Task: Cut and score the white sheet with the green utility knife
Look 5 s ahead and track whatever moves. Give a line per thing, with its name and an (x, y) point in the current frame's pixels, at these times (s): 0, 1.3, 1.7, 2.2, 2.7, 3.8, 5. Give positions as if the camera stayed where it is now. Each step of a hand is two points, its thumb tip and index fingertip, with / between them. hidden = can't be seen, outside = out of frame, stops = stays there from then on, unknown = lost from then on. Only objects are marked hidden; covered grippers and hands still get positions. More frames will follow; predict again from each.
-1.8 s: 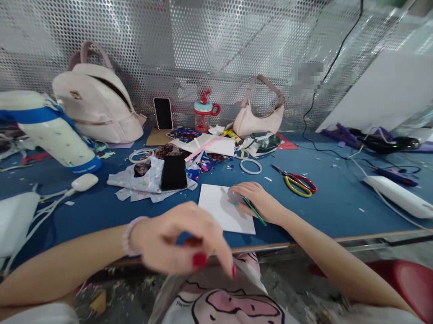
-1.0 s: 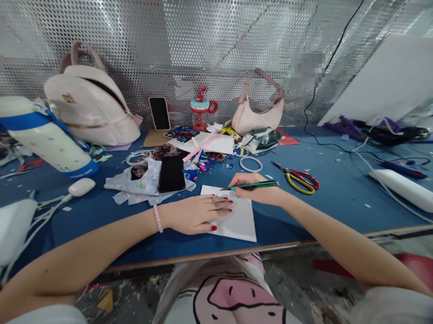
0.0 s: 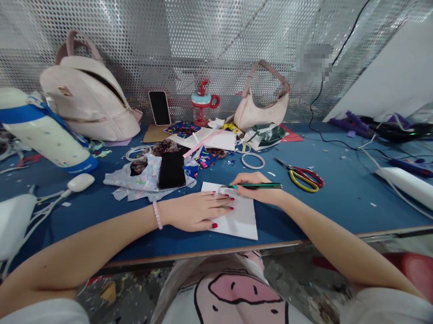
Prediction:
green utility knife: (253, 185) (253, 188) (253, 190) (252, 189) (252, 191) (254, 192) (272, 193)
right hand: (237, 188)/(233, 190) (237, 188)/(232, 191) (236, 189)/(231, 192) (235, 188)/(231, 192) (235, 189)/(230, 192) (237, 192)/(233, 196) (252, 195)/(249, 200)

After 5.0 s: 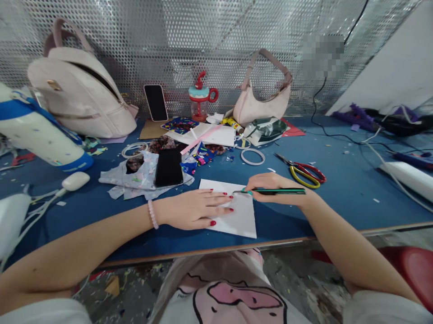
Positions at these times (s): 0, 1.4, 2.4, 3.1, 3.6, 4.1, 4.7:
white sheet: (227, 208) (225, 208) (220, 165) (215, 161) (217, 170) (223, 200) (222, 205)
green utility knife: (271, 191) (286, 165) (302, 155) (296, 159) (285, 160) (284, 160) (255, 193)
left hand: (215, 225)/(233, 214) (207, 237)/(227, 193) (212, 199)/(216, 164) (207, 192)/(211, 158) (210, 200)/(215, 163) (205, 224)/(225, 190) (205, 228)/(223, 192)
right hand: (251, 193)/(248, 198) (262, 164)/(260, 165) (278, 150)/(278, 150) (272, 152)/(270, 155) (263, 156)/(262, 158) (262, 157)/(261, 158) (242, 204)/(237, 201)

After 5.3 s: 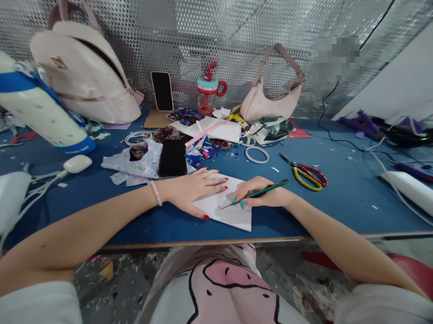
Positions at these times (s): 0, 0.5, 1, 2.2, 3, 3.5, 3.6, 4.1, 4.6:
white sheet: (224, 200) (224, 200) (224, 200) (224, 200) (224, 200) (228, 187) (229, 170) (229, 165) (230, 162)
green utility knife: (256, 193) (258, 195) (258, 196) (265, 196) (277, 193) (305, 167) (311, 160) (312, 157) (310, 155)
left hand: (205, 222)/(227, 190) (207, 223)/(227, 190) (206, 222)/(227, 190) (204, 222)/(226, 192) (203, 221)/(226, 194) (209, 215)/(226, 179) (213, 203)/(223, 167) (216, 196)/(221, 161) (218, 194)/(221, 153)
right hand: (242, 205)/(236, 204) (243, 206)/(237, 206) (242, 207)/(236, 208) (248, 207)/(242, 208) (259, 203)/(253, 205) (289, 169)/(286, 170) (300, 159)/(297, 160) (304, 154)/(298, 155) (301, 152)/(295, 154)

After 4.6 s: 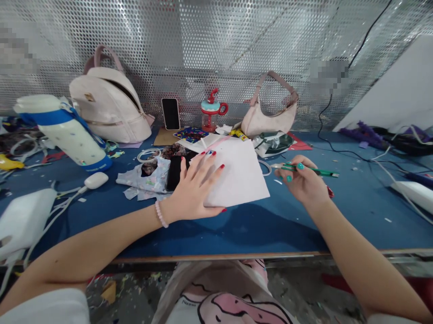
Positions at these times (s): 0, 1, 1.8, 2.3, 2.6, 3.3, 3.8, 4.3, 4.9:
white sheet: (233, 176) (236, 167) (236, 169) (231, 188) (231, 205) stops
green utility knife: (305, 169) (294, 183) (292, 184) (289, 189) (286, 181) (276, 203) (275, 205) (277, 207) (285, 207)
left hand: (222, 206)/(223, 168) (221, 191)/(208, 151) (218, 184)/(219, 181) (212, 175)/(213, 170) (216, 187)/(216, 181) (224, 222)/(231, 199) stops
right hand: (296, 166)/(292, 167) (261, 180)/(264, 188) (260, 184)/(263, 190) (259, 194)/(268, 200) (268, 172)/(256, 172) (248, 206)/(254, 212) (246, 207)/(253, 214) (248, 208)/(256, 215) (253, 209)/(264, 216)

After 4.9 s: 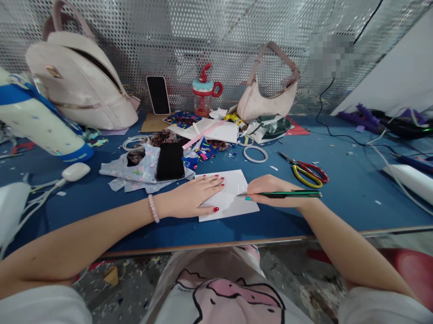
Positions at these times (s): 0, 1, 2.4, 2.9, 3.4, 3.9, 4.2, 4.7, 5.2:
green utility knife: (281, 194) (270, 203) (277, 206) (284, 205) (268, 205) (268, 206) (267, 207) (267, 205) (273, 207)
left hand: (217, 211)/(224, 188) (225, 220)/(226, 188) stops
right hand: (248, 198)/(259, 204) (236, 201)/(247, 209) (242, 206)/(257, 211) (245, 206)/(259, 212) (236, 202)/(248, 209) (235, 202)/(249, 209) (234, 202)/(247, 209) (234, 201)/(248, 208) (238, 202)/(253, 210)

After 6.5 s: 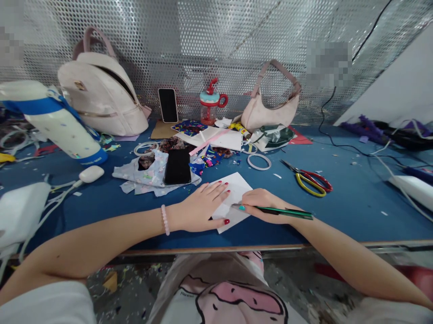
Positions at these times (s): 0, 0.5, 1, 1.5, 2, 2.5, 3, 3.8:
white sheet: (228, 202) (228, 202) (228, 202) (228, 202) (228, 202) (228, 202) (235, 189) (234, 178)
green utility knife: (273, 211) (281, 211) (296, 199) (297, 189) (296, 189) (278, 184) (279, 175) (288, 176)
left hand: (228, 223)/(229, 193) (226, 223)/(229, 193) (225, 223)/(236, 204) (224, 223)/(234, 212) (223, 223)/(234, 209) (227, 222)/(235, 194) (226, 208)/(228, 171) (210, 165)/(211, 163)
right hand: (242, 207)/(255, 214) (246, 209)/(262, 214) (257, 194)/(270, 208) (262, 178)/(272, 196) (259, 178)/(270, 195) (251, 175)/(253, 179) (255, 172)/(263, 160) (260, 170)/(266, 159)

